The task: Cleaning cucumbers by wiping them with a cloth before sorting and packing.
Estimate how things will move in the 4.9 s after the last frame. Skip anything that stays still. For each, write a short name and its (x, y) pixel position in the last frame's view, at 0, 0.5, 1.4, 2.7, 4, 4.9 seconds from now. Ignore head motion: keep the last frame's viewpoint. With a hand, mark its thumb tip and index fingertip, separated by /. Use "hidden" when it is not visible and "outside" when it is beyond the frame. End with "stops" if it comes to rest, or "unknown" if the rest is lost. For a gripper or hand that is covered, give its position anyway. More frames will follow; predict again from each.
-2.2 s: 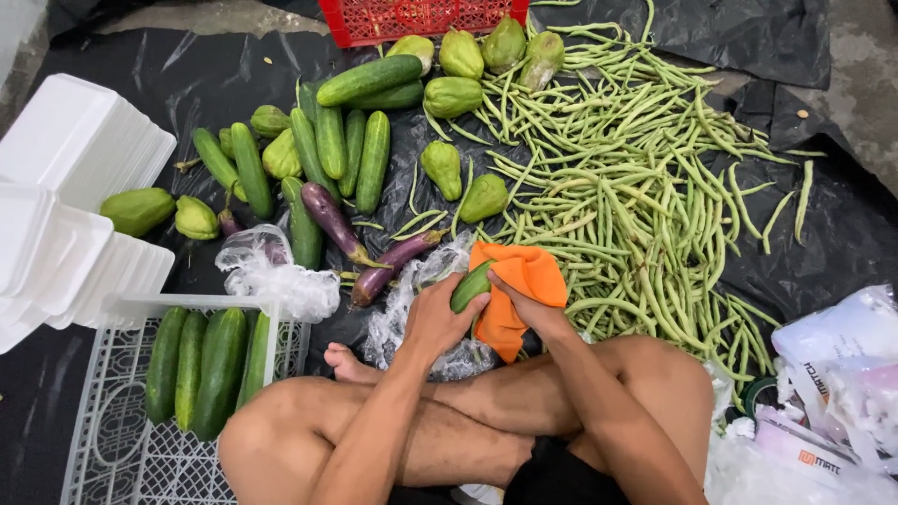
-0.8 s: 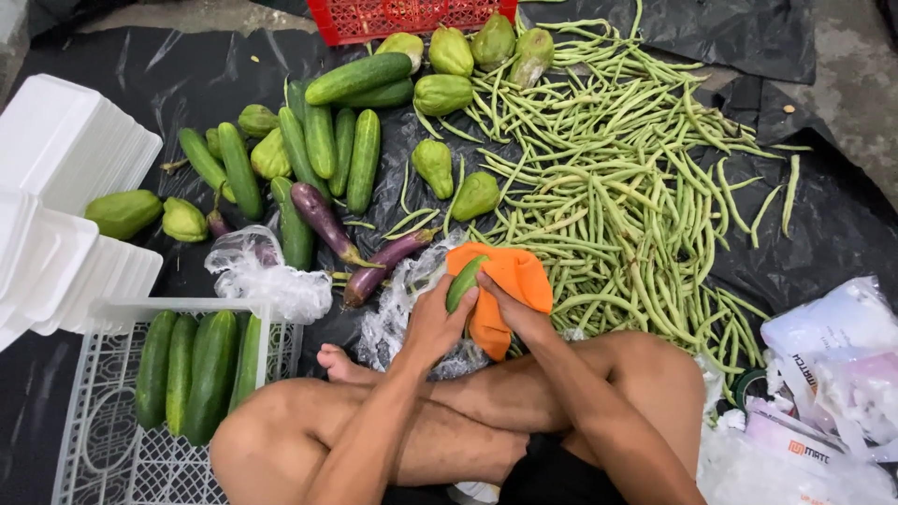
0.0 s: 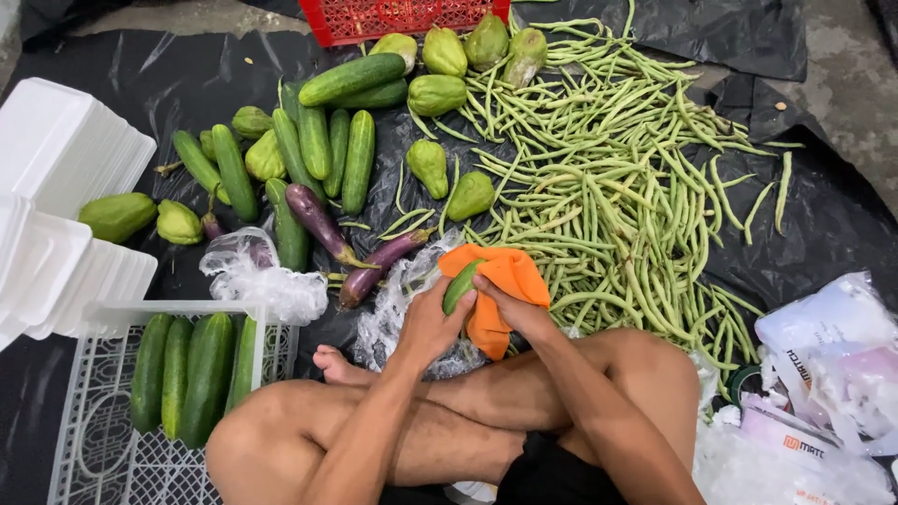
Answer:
green cucumber: (460, 288) (454, 343) (421, 265) (418, 264) (453, 339) (408, 280)
orange cloth: (500, 288) (502, 297) (465, 314) (450, 305) (484, 289) (487, 306)
left hand: (473, 290)/(460, 304) (472, 281)/(479, 319) (411, 257)/(415, 252) (396, 257)/(417, 250) (455, 290)/(458, 284) (415, 274)/(409, 262)
right hand: (466, 278)/(475, 275) (476, 296)/(483, 274) (426, 296)/(443, 251) (430, 342)/(442, 269) (450, 290)/(481, 229) (477, 288)/(475, 289)

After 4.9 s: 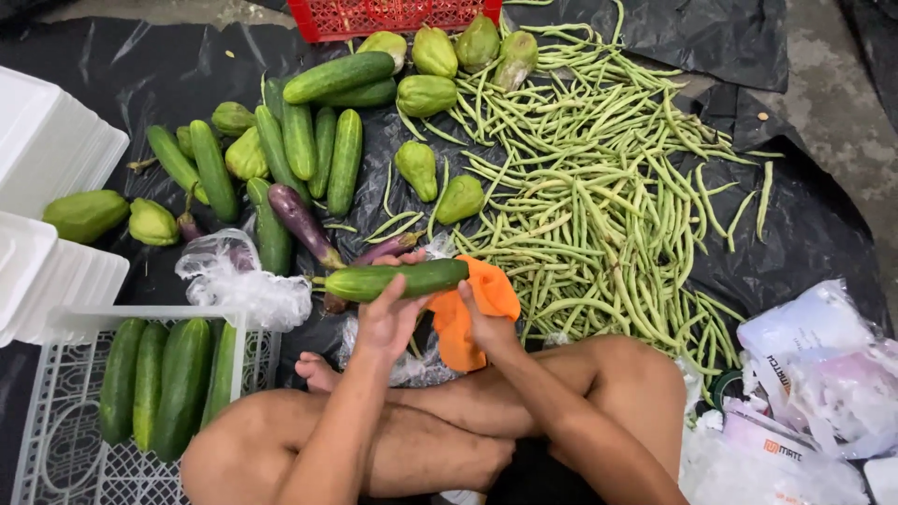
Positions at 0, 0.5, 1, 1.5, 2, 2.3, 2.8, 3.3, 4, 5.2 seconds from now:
green cucumber: (396, 281) (411, 288) (432, 307) (441, 304) (439, 297) (438, 296) (437, 317) (440, 327) hidden hidden
orange cloth: (474, 306) (476, 307) (478, 317) (483, 308) (483, 305) (484, 302) (476, 293) (468, 285) (478, 304) (460, 317)
left hand: (402, 275)/(397, 262) (455, 295)/(430, 273) (432, 326)/(433, 299) (458, 344)/(436, 301) (452, 324)/(437, 300) (437, 307)/(442, 312) (419, 272)/(452, 311) (432, 282)/(450, 301) (435, 301)/(441, 292) (433, 289)/(451, 296)
right hand: (465, 288)/(462, 289) (441, 273)/(450, 267) (446, 328)/(458, 308) (449, 324)/(446, 288) (433, 305)/(464, 265) (451, 309)/(458, 269) (444, 298)/(461, 262) (438, 299)/(451, 253) (435, 314)/(450, 295) (456, 302)/(460, 267)

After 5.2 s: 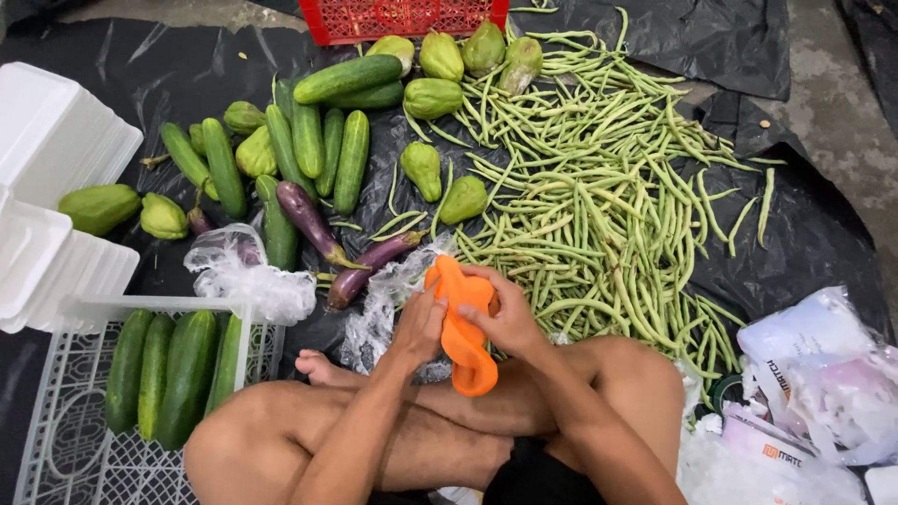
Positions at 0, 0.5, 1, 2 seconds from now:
green cucumber: hidden (463, 349) (453, 361) (383, 287)
orange cloth: (462, 320) (485, 322) (491, 329) (414, 310)
left hand: (435, 292)/(453, 300) (494, 342)/(485, 310) (482, 352)/(482, 354) (417, 285)/(410, 281)
right hand: (458, 305)/(462, 271) (501, 253)/(500, 282) (501, 252)/(505, 293) (421, 328)/(413, 297)

